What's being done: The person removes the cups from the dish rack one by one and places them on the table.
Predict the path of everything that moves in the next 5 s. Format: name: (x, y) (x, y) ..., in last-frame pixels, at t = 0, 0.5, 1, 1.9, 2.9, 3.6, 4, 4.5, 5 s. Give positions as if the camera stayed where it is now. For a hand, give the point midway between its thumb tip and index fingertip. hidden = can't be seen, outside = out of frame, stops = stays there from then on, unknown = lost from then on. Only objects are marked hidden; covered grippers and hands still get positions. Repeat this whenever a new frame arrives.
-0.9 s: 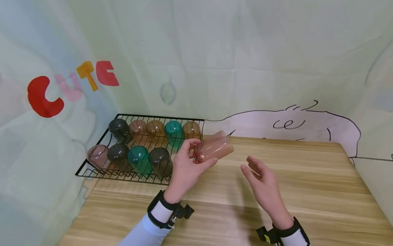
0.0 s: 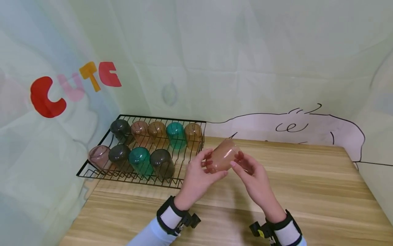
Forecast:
translucent orange-pink cup: (224, 155) (225, 157) (227, 156) (286, 142) (327, 148) stops
left hand: (214, 160) (215, 163) (215, 162) (190, 146) (189, 152) (187, 154) (175, 148) (168, 158) (162, 158)
right hand: (227, 157) (220, 155) (221, 154) (280, 141) (321, 145) (324, 147) (332, 141) (279, 143) (238, 157)

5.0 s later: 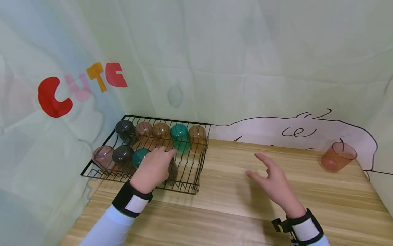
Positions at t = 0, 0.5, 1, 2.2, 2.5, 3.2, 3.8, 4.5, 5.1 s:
translucent dark gray cup: (171, 169) (171, 166) (178, 145) (217, 144) (222, 148) (224, 149) (232, 154) (231, 155) (258, 147)
left hand: (165, 160) (164, 159) (173, 146) (205, 148) (210, 152) (215, 154) (220, 159) (220, 162) (208, 152)
right hand: (243, 161) (237, 163) (238, 160) (230, 154) (227, 155) (229, 151) (226, 152) (225, 155) (253, 146)

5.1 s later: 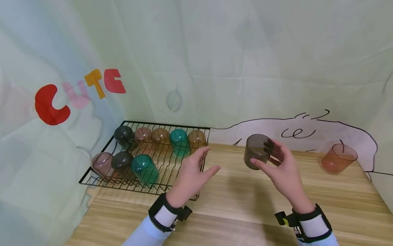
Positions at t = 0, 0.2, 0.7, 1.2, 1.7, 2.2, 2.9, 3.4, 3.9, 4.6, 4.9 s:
translucent dark gray cup: (257, 152) (274, 146) (296, 147) (306, 153) (308, 154) stops
translucent teal cup: (145, 169) (145, 169) (145, 169) (145, 169) (145, 169) (145, 169) (145, 169) (145, 169) (157, 171) (157, 169) (164, 157)
left hand: (208, 156) (199, 152) (191, 152) (190, 155) (191, 157) (186, 156) (152, 155) (148, 160) (147, 162) (148, 162) (154, 154)
right hand: (253, 150) (269, 145) (292, 144) (301, 150) (304, 152) (304, 153) (295, 144) (254, 164) (241, 172) stops

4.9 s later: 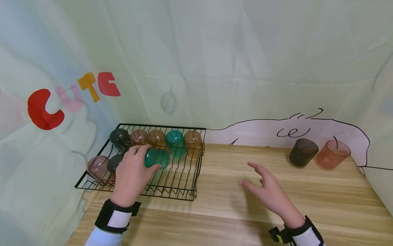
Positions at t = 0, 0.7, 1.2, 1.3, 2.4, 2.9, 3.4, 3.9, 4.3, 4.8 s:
translucent teal cup: (156, 159) (174, 145) (203, 152) (206, 153) (220, 157) (225, 160) (228, 161) (227, 161) (229, 159) (244, 152)
left hand: (150, 156) (165, 146) (193, 152) (196, 153) (211, 160) (217, 164) (219, 166) (218, 166) (217, 165) (205, 159)
right hand: (235, 170) (238, 161) (226, 160) (224, 160) (224, 156) (223, 156) (223, 158) (222, 158) (226, 156) (241, 149)

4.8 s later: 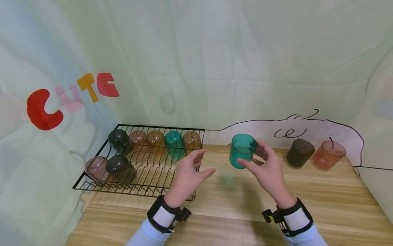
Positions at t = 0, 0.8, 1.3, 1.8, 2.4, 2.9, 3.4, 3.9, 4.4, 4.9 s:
translucent teal cup: (243, 151) (274, 148) (273, 150) stops
left hand: (204, 159) (193, 157) (192, 159) (192, 159) (183, 156) (154, 153) (139, 154) (134, 158) (130, 162) (128, 162)
right hand: (239, 149) (269, 146) (270, 148) (271, 149) (272, 149) (274, 144) (244, 157) (232, 165) stops

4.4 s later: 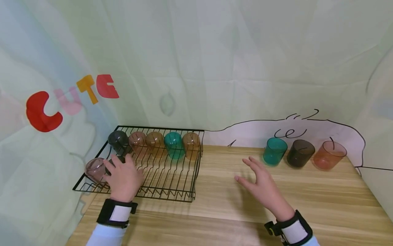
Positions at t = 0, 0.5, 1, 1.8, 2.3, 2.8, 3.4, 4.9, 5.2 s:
translucent dark gray cup: (120, 164) (122, 162) (125, 165) (148, 155) (167, 146) (192, 146) (216, 152) (220, 159) (219, 160)
left hand: (129, 163) (127, 163) (125, 166) (142, 150) (158, 148) (182, 148) (206, 154) (212, 163) (212, 164)
right hand: (231, 167) (231, 165) (232, 164) (234, 160) (231, 163) (228, 163) (221, 161) (217, 158) (216, 160)

